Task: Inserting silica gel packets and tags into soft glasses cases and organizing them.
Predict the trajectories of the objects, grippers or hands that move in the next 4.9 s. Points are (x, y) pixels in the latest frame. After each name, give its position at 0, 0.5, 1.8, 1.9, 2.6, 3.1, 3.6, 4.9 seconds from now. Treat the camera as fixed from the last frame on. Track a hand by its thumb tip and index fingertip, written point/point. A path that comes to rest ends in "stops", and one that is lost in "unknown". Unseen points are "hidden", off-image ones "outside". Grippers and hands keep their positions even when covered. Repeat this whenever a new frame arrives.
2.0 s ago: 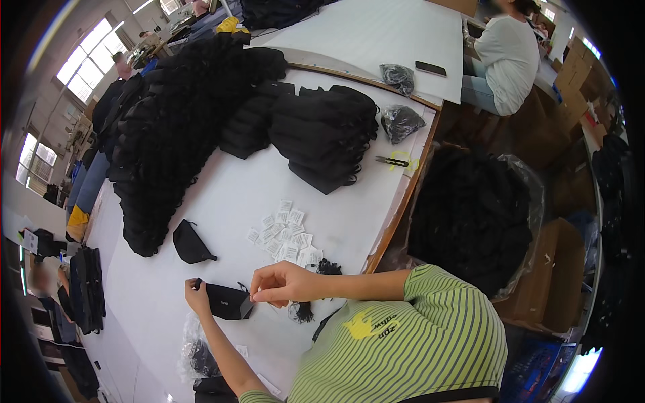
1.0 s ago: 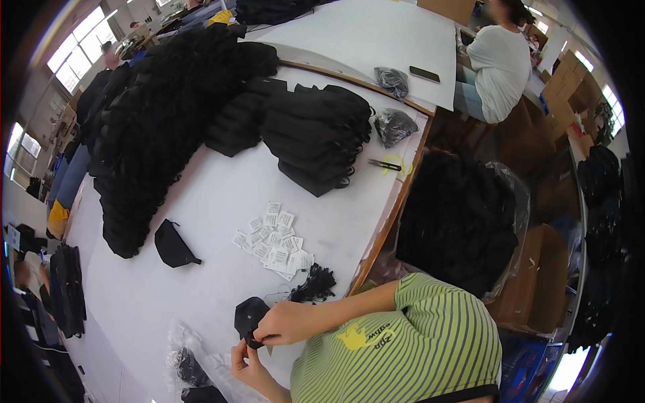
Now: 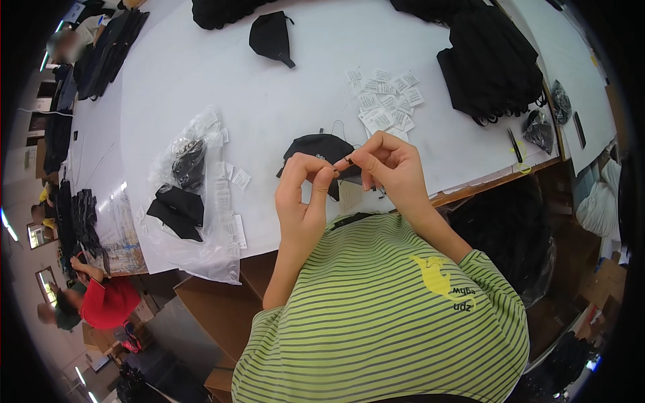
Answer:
black tag string: (343, 163) (336, 169) (339, 175) (339, 174) (342, 174) (342, 179) (343, 177) hidden
left hand: (328, 169)/(327, 175) (335, 173)/(331, 180) (333, 174)/(329, 176) (333, 173)/(327, 176) (334, 172)/(330, 176) (343, 178)/(332, 177) (339, 174)/(336, 175) (300, 158)/(307, 140)
right hand: (354, 155)/(356, 161) (343, 165)/(342, 168) (343, 171)/(353, 177) (344, 170)/(352, 176) (345, 167)/(353, 173) (344, 173)/(351, 178) (345, 166)/(350, 176) (339, 140)/(334, 126)

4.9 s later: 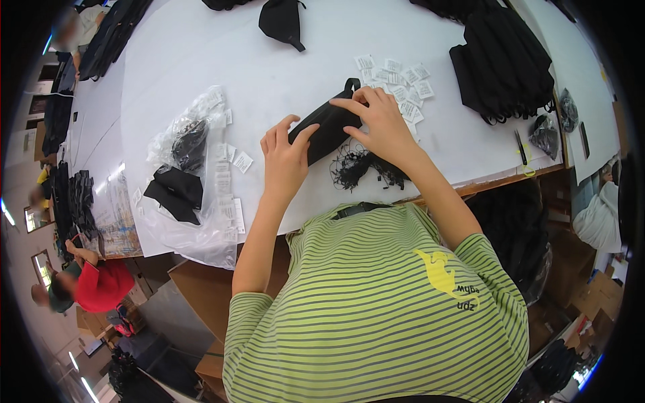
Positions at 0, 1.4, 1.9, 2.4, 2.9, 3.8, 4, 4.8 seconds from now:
black soft glasses case: (324, 128) (311, 129) (357, 170) (360, 177) (395, 185) (409, 172) (407, 157) (372, 147)
black and white hang tag: hidden (429, 139) (404, 105) (406, 88) (394, 148) hidden hidden hidden
left hand: (307, 142)/(316, 124) (300, 143)/(295, 139) (340, 183)/(332, 176) (343, 192)/(336, 181) (371, 194)/(373, 181) (395, 119)/(388, 110) (391, 155)/(394, 138) (377, 156)/(367, 136)
right hand: (348, 126)/(344, 111) (425, 151)/(417, 126) (413, 105)/(400, 112) (418, 82)/(415, 105) (398, 157)/(419, 157) (433, 201)/(437, 191) (429, 185)/(432, 176) (415, 113)/(402, 102)

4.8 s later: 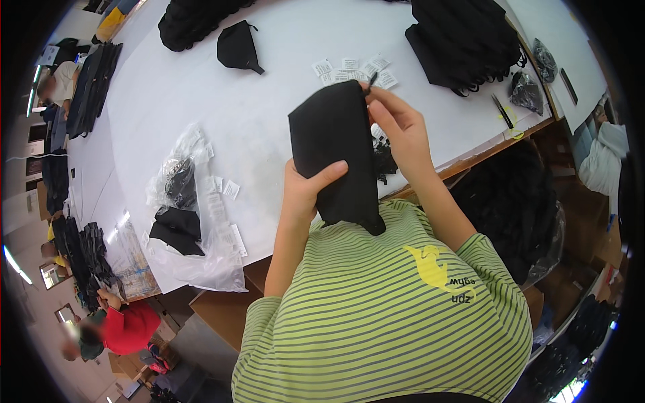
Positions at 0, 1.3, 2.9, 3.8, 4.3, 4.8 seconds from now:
black soft glasses case: (335, 153) (302, 132) hidden hidden hidden hidden
black and white hang tag: hidden hidden hidden hidden (355, 120) (343, 111)
black tag string: hidden hidden hidden (363, 102) (391, 134) (374, 130)
left hand: (341, 160)/(331, 142) (285, 146)/(286, 128) (312, 170)/(305, 166) (269, 152)/(263, 151) (344, 123)/(327, 112) (341, 120)/(329, 111)
right hand: (365, 110)/(353, 102) (342, 154)/(336, 133) (367, 120)/(364, 117) (362, 117)/(362, 127) (396, 124)/(396, 125) (376, 125)/(376, 128)

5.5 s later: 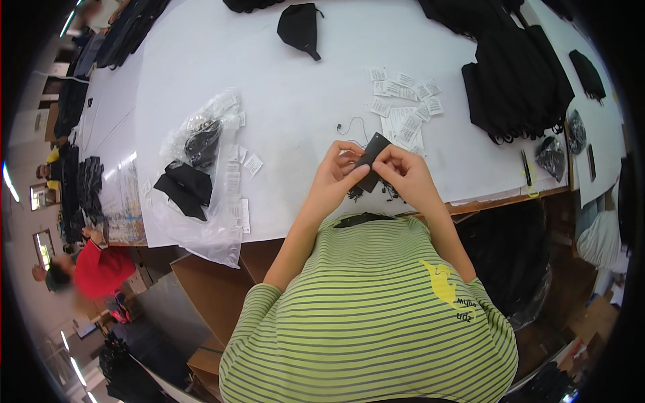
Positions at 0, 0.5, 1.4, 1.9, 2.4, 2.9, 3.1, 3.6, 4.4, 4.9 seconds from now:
black soft glasses case: (299, 28) (299, 28) (299, 28) (299, 28) (340, 82) (312, 127) (299, 138) (293, 142) (303, 148) (322, 138)
black and white hang tag: (371, 161) (360, 162) (357, 190) (373, 151) (372, 133) (365, 141) (362, 145) (353, 155) (361, 191) (363, 171)
black tag string: (394, 149) (380, 148) (370, 162) (390, 145) (372, 128) (352, 160) (340, 166) (352, 173) (356, 177) (370, 189)
left hand: (368, 175)/(365, 144) (356, 169)/(362, 146) (363, 164)/(364, 162) (324, 64)/(315, 64) (352, 119)/(355, 111) (339, 163)/(338, 151) (325, 166)/(322, 161) (341, 182)/(339, 177) (351, 182)/(350, 181) (356, 159)/(370, 155)
right hand: (376, 165)/(380, 168) (378, 155)/(382, 156) (373, 166)/(373, 166) (394, 141)/(389, 147) (377, 133)/(375, 133) (352, 164)/(348, 155) (344, 171)/(343, 163) (364, 155)/(365, 150) (357, 172)/(361, 163) (372, 176)/(375, 169)

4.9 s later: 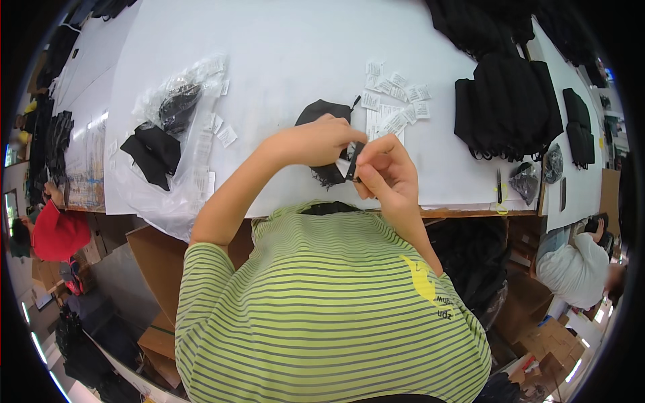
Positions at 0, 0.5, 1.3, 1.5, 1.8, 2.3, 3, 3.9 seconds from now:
black soft glasses case: (324, 115) (334, 134) (348, 127) (348, 128) (354, 128) (343, 133) (303, 177) (339, 190)
black soft glasses case: hidden hidden hidden hidden hidden (479, 247) (306, 99) (306, 99)
black and white hang tag: (351, 159) (374, 176) (398, 121) (383, 118) (391, 118) (380, 120) hidden (421, 113)
black tag string: (357, 178) (379, 191) hidden hidden hidden hidden hidden (406, 165)
left hand: (340, 146)/(355, 145) (306, 133)/(308, 120) (325, 136)/(324, 129) (325, 133)/(323, 126) (326, 132)/(322, 121) (319, 139)/(314, 130) (284, 199)/(282, 186) (315, 212)/(312, 200)
right hand: (361, 165)/(365, 159) (382, 181)/(383, 177) (490, 237)/(500, 247) (430, 244)/(432, 257) (405, 220)/(403, 232) (499, 243)/(497, 232) (349, 200)/(341, 161) (429, 111)/(416, 115)

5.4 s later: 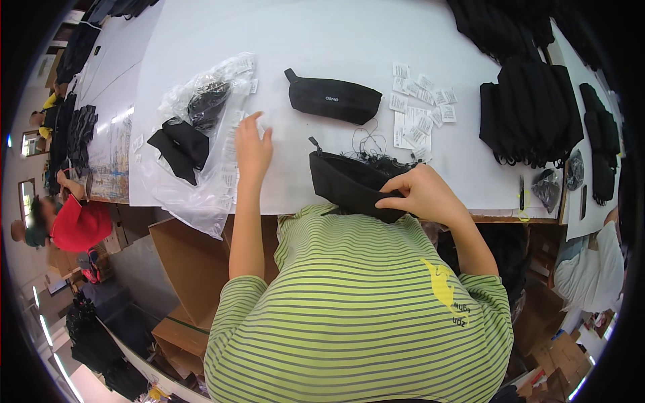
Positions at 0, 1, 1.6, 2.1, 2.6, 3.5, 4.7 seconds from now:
black soft glasses case: (358, 184) (320, 130) (311, 139) (301, 139) (342, 143) (328, 137) (327, 24)
left hand: (277, 129)/(271, 119) (298, 145)/(328, 134) (292, 152)/(318, 130) (289, 141)/(308, 128) (346, 152)/(344, 130) (321, 126)/(340, 123) (300, 58)/(296, 53)
right hand: (382, 209)/(387, 197) (355, 160)/(357, 151) (370, 162)/(368, 155) (358, 154)/(359, 149) (387, 119)/(370, 105) (351, 169)/(362, 162) (404, 99)/(403, 92)

